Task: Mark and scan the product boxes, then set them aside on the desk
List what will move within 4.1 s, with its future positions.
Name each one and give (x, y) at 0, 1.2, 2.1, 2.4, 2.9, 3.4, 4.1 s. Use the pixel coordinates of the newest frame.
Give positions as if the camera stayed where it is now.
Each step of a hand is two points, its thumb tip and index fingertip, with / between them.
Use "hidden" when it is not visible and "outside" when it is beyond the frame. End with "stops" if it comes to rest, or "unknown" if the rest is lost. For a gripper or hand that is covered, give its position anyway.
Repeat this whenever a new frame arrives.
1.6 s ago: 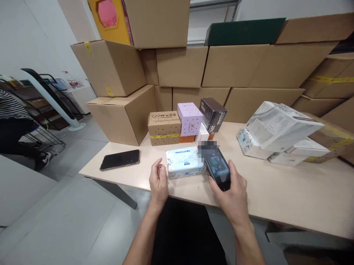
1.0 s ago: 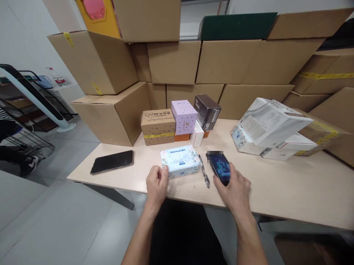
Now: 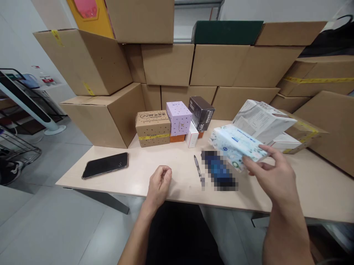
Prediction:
white and blue tissue pack: (238, 146) (218, 136) stops
dark brown snack box: (201, 113) (214, 106) (171, 160) (172, 163) (176, 171) (176, 172) (177, 175)
pen: (199, 169) (199, 169) (199, 169) (199, 169) (199, 169) (199, 171) (207, 153)
left hand: (169, 171)/(171, 173) (169, 171)/(171, 174) (144, 168)/(148, 160) (143, 170)/(148, 163) (150, 168)/(154, 169) (154, 171)/(155, 165) (158, 167)/(162, 163)
right hand: (244, 157)/(257, 146) (216, 116)/(232, 102) (189, 168)/(189, 149) (193, 171)/(189, 151) (190, 190)/(189, 174) (202, 171)/(199, 167) (204, 160)/(206, 150)

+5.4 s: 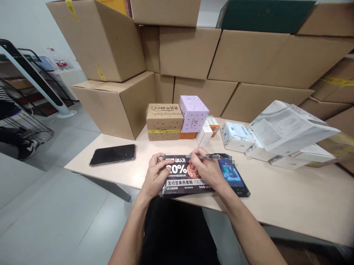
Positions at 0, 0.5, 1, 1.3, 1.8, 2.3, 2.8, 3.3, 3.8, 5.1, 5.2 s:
black handheld scanner: (232, 176) (232, 176) (232, 176) (232, 176) (225, 164) (229, 175) (230, 175) (194, 177) (191, 175) (191, 173) (194, 172)
dark brown snack box: (185, 177) (185, 177) (186, 175) (186, 175) (186, 172) (185, 172) (187, 171) (177, 171) stops
pen: (209, 157) (209, 157) (220, 157) (214, 167) hidden hidden hidden hidden hidden hidden hidden
left hand: (168, 167)/(174, 162) (168, 167)/(174, 162) (168, 167)/(174, 162) (167, 166)/(171, 159) (167, 164)/(168, 157) (166, 162)/(167, 156) (174, 176)/(180, 170) (174, 173)/(179, 161) stops
right hand: (192, 153)/(192, 160) (193, 153)/(192, 161) (208, 151)/(205, 149) (221, 170)/(209, 157) (218, 168)/(213, 156) (221, 182)/(238, 170) (218, 180)/(237, 164) (189, 185)/(207, 165) (188, 185)/(207, 166) (188, 185)/(206, 165) (190, 184)/(209, 164)

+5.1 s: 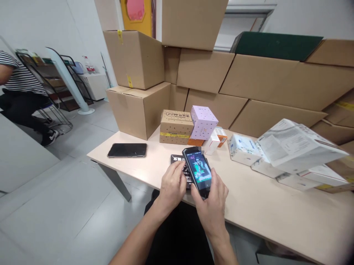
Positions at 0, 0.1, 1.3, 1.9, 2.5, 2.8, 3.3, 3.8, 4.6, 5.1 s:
black handheld scanner: (199, 170) (201, 170) (234, 182) stops
dark brown snack box: (184, 171) (186, 171) (188, 171) (229, 182) (270, 138) stops
small orange and green box: (221, 136) (221, 136) (221, 136) (221, 136) (221, 136) (221, 136) (219, 134) (220, 131) (210, 162) (190, 167)
left hand: (181, 172)/(188, 161) (181, 172)/(188, 161) (173, 170)/(174, 163) (187, 182)/(185, 159) (186, 177)/(188, 168) (187, 179)/(190, 170) (187, 179)/(191, 171) (187, 179)/(190, 172) (175, 168)/(174, 161) (175, 166)/(176, 161)
right hand: (193, 184)/(212, 168) (196, 184)/(215, 167) (209, 185)/(204, 180) (251, 190)/(254, 173) (263, 145)/(302, 143) (233, 141)/(231, 136) (214, 138)/(218, 131) (216, 136)/(217, 130) (218, 172)/(223, 154) (194, 182)/(201, 164)

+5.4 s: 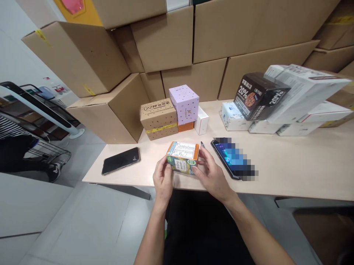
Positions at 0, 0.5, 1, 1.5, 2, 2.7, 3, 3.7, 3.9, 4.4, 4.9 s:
small orange and green box: (183, 157) (183, 157) (178, 160) (177, 157) (178, 158) (177, 153) (179, 153) (181, 152) (182, 151) (183, 153) (183, 154)
left hand: (169, 164)/(168, 155) (172, 166)/(167, 152) (170, 164)/(158, 149) (168, 158)/(162, 146) (172, 163)/(163, 146) (168, 166)/(160, 152) (169, 165)/(163, 154) (174, 167)/(172, 152) (177, 166)/(172, 150) (180, 167)/(180, 154) (178, 165)/(180, 158)
right hand: (194, 167)/(198, 146) (195, 162)/(196, 145) (191, 169)/(191, 154) (189, 165)/(188, 156) (191, 166)/(187, 156) (184, 166)/(189, 154) (188, 164)/(187, 156) (179, 164)/(189, 149) (185, 161)/(193, 149) (188, 163)/(192, 163) (204, 158)/(200, 152)

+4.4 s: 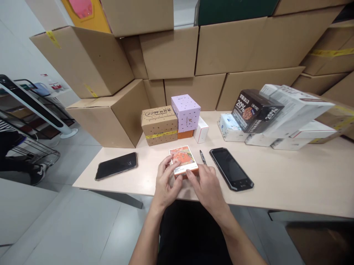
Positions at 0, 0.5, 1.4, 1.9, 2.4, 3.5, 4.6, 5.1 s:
black handheld scanner: (231, 169) (231, 169) (231, 169) (231, 169) (231, 169) (231, 169) (225, 167) (223, 167)
pen: (203, 158) (203, 158) (225, 161) (204, 156) (202, 155) (223, 150) (200, 163) (200, 163)
right hand: (188, 172)/(192, 172) (203, 167)/(200, 161) (215, 156)/(217, 157) (190, 154)/(190, 159) (190, 156)/(190, 163) (210, 151)/(208, 155) (222, 177)/(236, 162) (220, 178)/(236, 159)

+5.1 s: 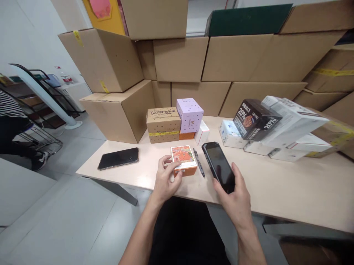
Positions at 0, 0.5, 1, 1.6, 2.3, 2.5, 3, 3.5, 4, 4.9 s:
black handheld scanner: (219, 167) (189, 165) (189, 164) (190, 164) (190, 165) (191, 165) (225, 168) (223, 171) stops
small orange and green box: (184, 160) (178, 162) (178, 161) (178, 161) (177, 161) (177, 161) (182, 160) (183, 161) (187, 160) (212, 125)
left hand: (179, 172)/(181, 164) (178, 171)/(181, 160) (178, 171)/(180, 158) (179, 170)/(181, 158) (178, 171)/(180, 159) (178, 171)/(179, 158) (179, 171)/(180, 159) (174, 172)/(178, 159) (171, 171)/(174, 158) (175, 171)/(176, 158)
right hand: (215, 179)/(232, 163) (191, 178)/(205, 160) (190, 178)/(204, 160) (189, 178)/(203, 160) (189, 177)/(205, 159) (190, 177)/(206, 158) (219, 176)/(241, 162) (202, 180)/(217, 163) (182, 172)/(190, 159) (210, 130)/(219, 125)

